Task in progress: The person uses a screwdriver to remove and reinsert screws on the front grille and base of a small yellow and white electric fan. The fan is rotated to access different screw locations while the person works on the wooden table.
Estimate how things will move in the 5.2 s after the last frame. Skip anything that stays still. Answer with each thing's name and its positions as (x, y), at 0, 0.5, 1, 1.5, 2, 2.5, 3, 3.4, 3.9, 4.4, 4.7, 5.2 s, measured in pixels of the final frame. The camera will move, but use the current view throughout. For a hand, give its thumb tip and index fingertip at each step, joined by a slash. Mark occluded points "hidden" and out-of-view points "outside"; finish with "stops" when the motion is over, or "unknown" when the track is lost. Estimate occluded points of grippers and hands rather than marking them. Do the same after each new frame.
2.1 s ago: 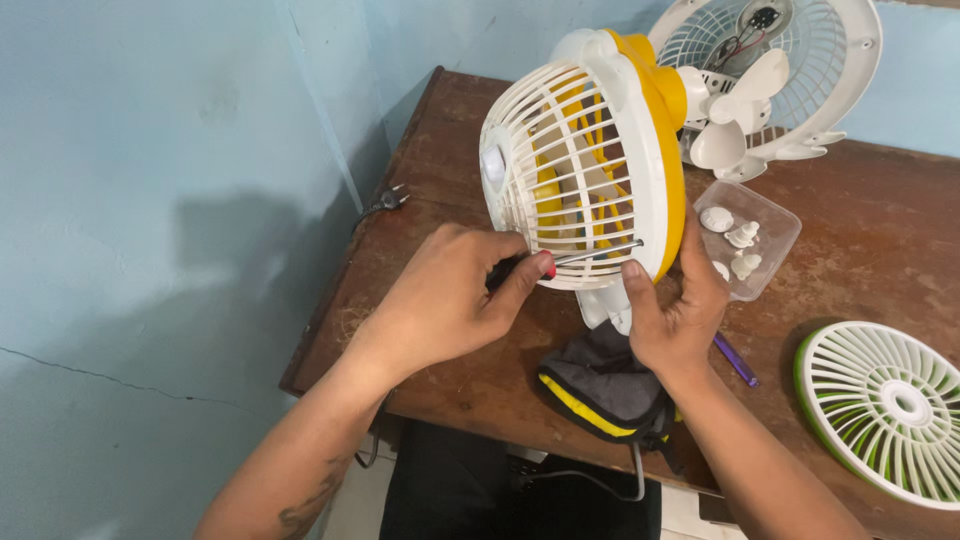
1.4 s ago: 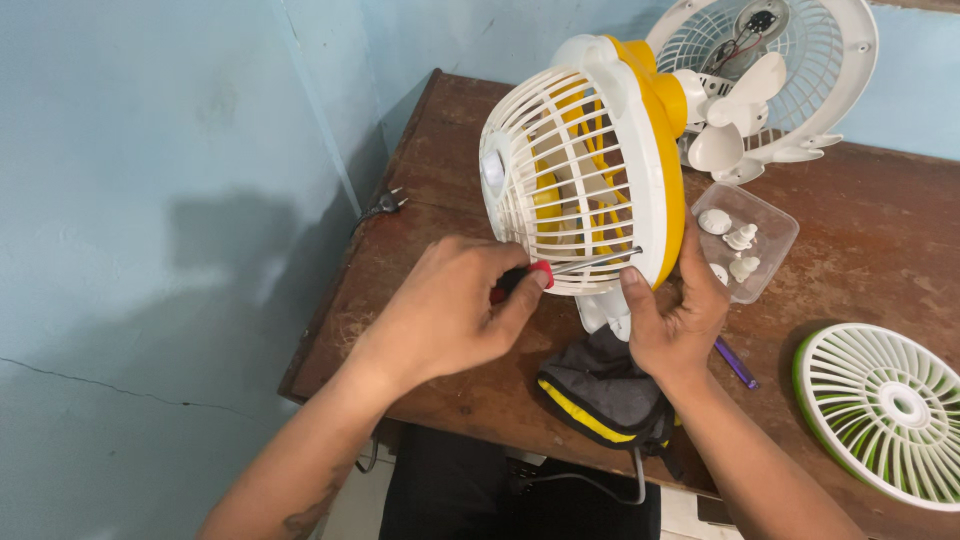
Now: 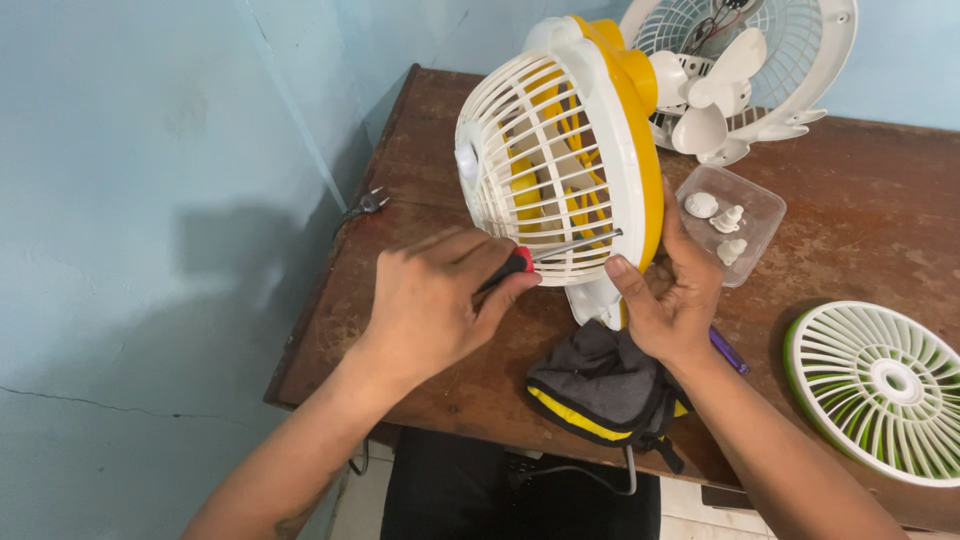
left hand: (529, 282)/(508, 255) (528, 281)/(520, 284) (535, 285)/(516, 263) (522, 277)/(521, 270) (524, 292)/(508, 274) (509, 264)/(509, 264) (523, 286)/(512, 263) (526, 270)/(529, 297) (524, 287)/(508, 270) (522, 276)/(509, 280) (518, 266)/(515, 285) (529, 289)/(515, 269)

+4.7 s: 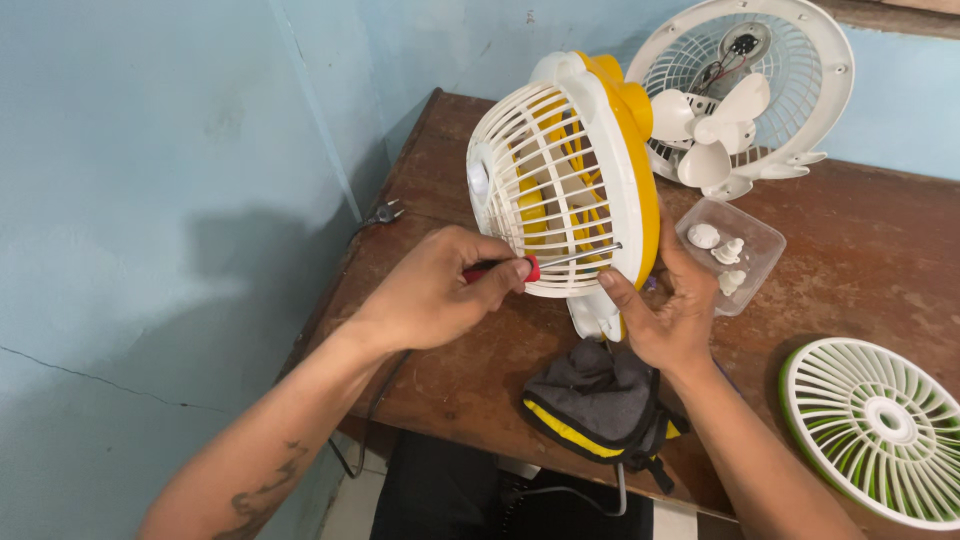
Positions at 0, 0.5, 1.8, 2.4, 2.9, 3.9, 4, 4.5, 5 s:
red and black screwdriver: (531, 268) (532, 273) (533, 272) (543, 263) (532, 274) (540, 274) (545, 275) (556, 265) (564, 263)
small metal screw: (618, 246) (617, 244) (618, 251) (627, 246) (620, 251) (626, 249) (631, 249) (639, 242) (645, 235)
left hand: (524, 271)/(521, 290) (534, 292)/(522, 273) (539, 281)/(539, 279) (527, 282)/(524, 257) (530, 284)/(534, 280) (544, 283)/(543, 284) (553, 288)/(547, 280) (557, 290)/(530, 264) (565, 274)/(559, 269)
right hand: (603, 270)/(651, 199) (606, 270)/(647, 202) (610, 272)/(641, 204) (614, 264)/(650, 200) (610, 274)/(642, 206) (659, 258)/(648, 225) (667, 253)/(650, 224) (666, 247)/(652, 197) (634, 252)/(680, 181)

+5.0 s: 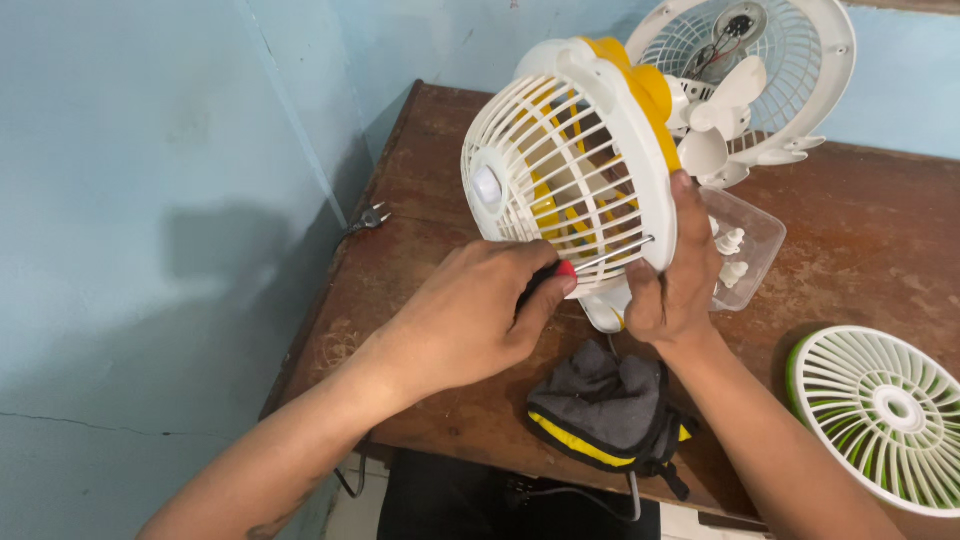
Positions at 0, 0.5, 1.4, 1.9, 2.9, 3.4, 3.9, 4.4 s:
red and black screwdriver: (566, 270) (589, 259) (558, 274) (564, 269) (561, 264) (545, 272) (562, 271) (552, 281)
small metal screw: (651, 239) (656, 229) (642, 240) (647, 240) (648, 240) (636, 253) (651, 246) (643, 249)
left hand: (567, 282)/(560, 276) (546, 300)/(562, 268) (558, 290)/(540, 274) (531, 302)/(551, 278) (525, 289)/(549, 260) (553, 277)/(538, 276) (559, 295)/(544, 274) (567, 308)/(544, 273)
right hand: (636, 252)/(683, 176) (648, 246)/(694, 170) (634, 253)/(682, 180) (641, 257)/(677, 180) (639, 260)/(672, 182) (628, 272)/(665, 194) (643, 269)/(679, 186) (633, 277)/(671, 186)

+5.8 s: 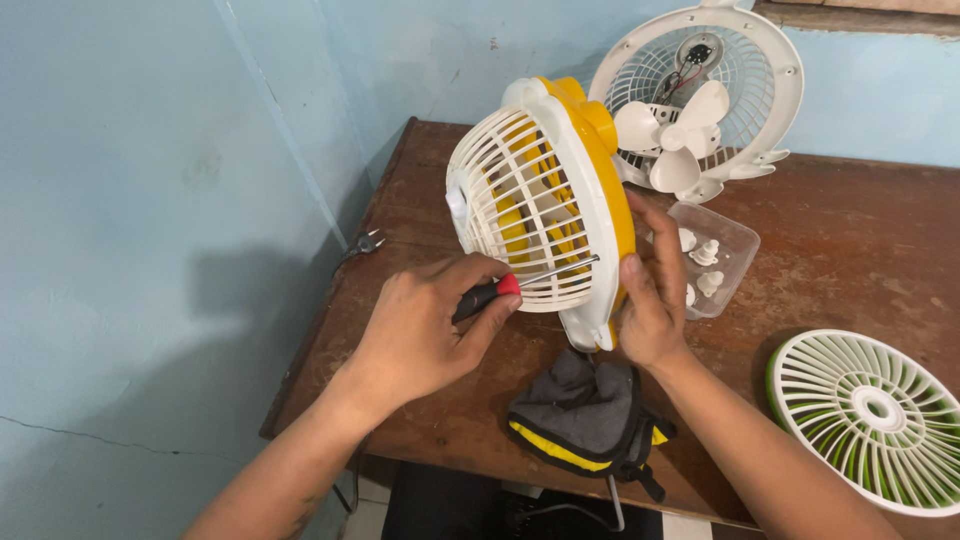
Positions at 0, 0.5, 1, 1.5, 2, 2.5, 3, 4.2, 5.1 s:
right hand: (628, 259)/(629, 199) (629, 260)/(627, 203) (636, 255)/(635, 200) (633, 257)/(633, 204) (630, 268)/(626, 206) (629, 265)/(627, 209) (600, 286)/(625, 204) (581, 278)/(629, 209) (597, 279)/(631, 213)

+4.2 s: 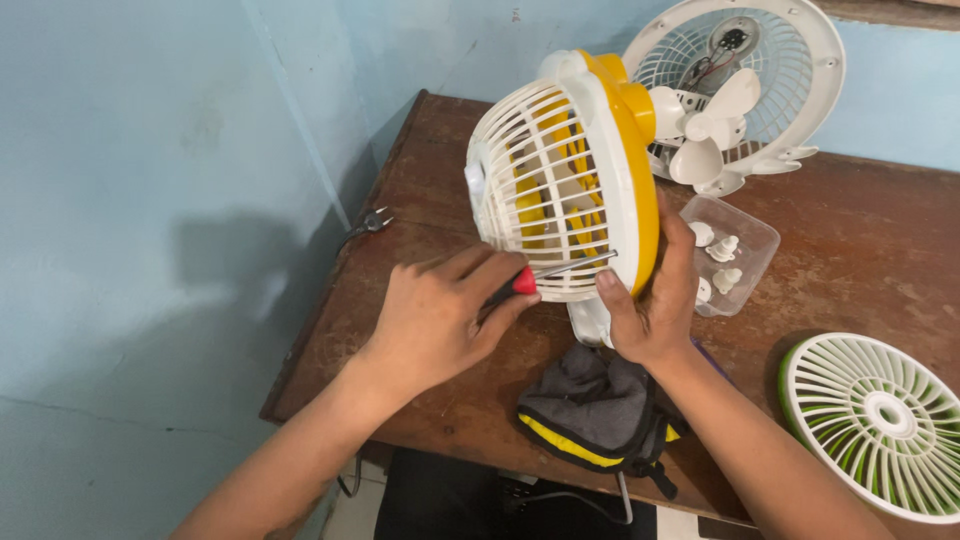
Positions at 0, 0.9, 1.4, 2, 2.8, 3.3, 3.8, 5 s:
yellow and white electric fan: (567, 185) (571, 181) (553, 165) stops
red and black screwdriver: (525, 280) (532, 274) (520, 258) (622, 317) (560, 354) (552, 354) (551, 354) (513, 342)
small metal screw: (615, 253) (619, 250) (611, 216) stops
small metal screw: hidden hidden hidden hidden (684, 327) (649, 334) (647, 332) (582, 310)
left hand: (530, 301)/(519, 266) (538, 293)/(520, 270) (528, 272)/(506, 248) (631, 332)/(620, 307) (571, 370)/(562, 356) (563, 367)/(561, 348) (562, 371)/(561, 347) (506, 356)/(518, 321)
right hand: (604, 268)/(658, 197) (618, 270)/(659, 202) (637, 255)/(652, 172) (677, 270)/(669, 262) (688, 336)/(697, 318) (652, 346)/(653, 332) (648, 343)/(643, 326) (629, 294)/(631, 249)

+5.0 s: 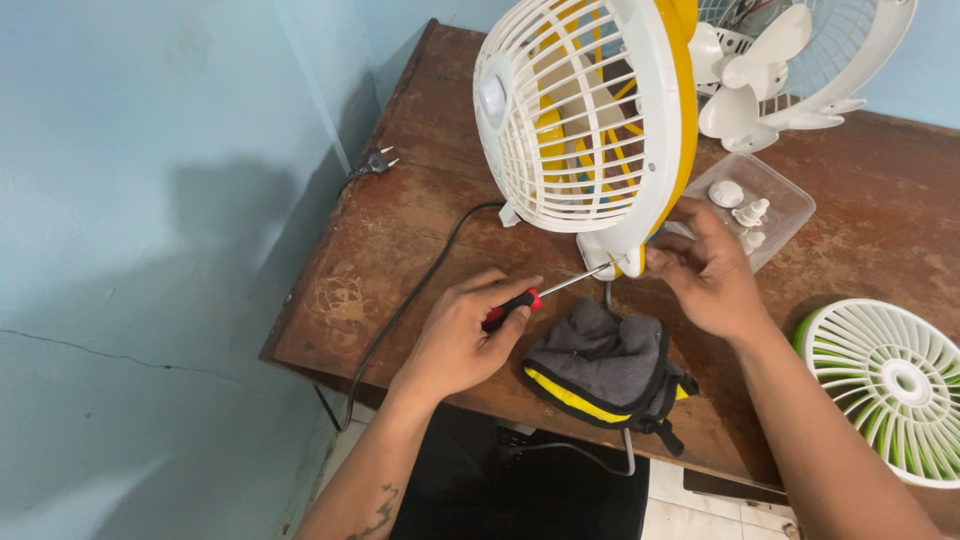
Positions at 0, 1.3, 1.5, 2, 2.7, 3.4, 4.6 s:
red and black screwdriver: (533, 297) (548, 286) (546, 285) (541, 281) (543, 279) (549, 280) (553, 278)
small metal screw: (607, 266) (620, 260) (619, 259) (621, 257) stops
left hand: (525, 311)/(539, 275) (537, 306)/(556, 272) (541, 302)/(561, 269) (544, 293)/(535, 278) (533, 302)/(535, 278) (546, 299)/(547, 275) (554, 296)/(548, 270)
right hand: (653, 254)/(659, 207) (623, 275)/(637, 268) (622, 275)/(637, 269) (622, 275)/(638, 269) (623, 276)/(638, 273) (624, 275)/(644, 274) (625, 275)/(648, 276)

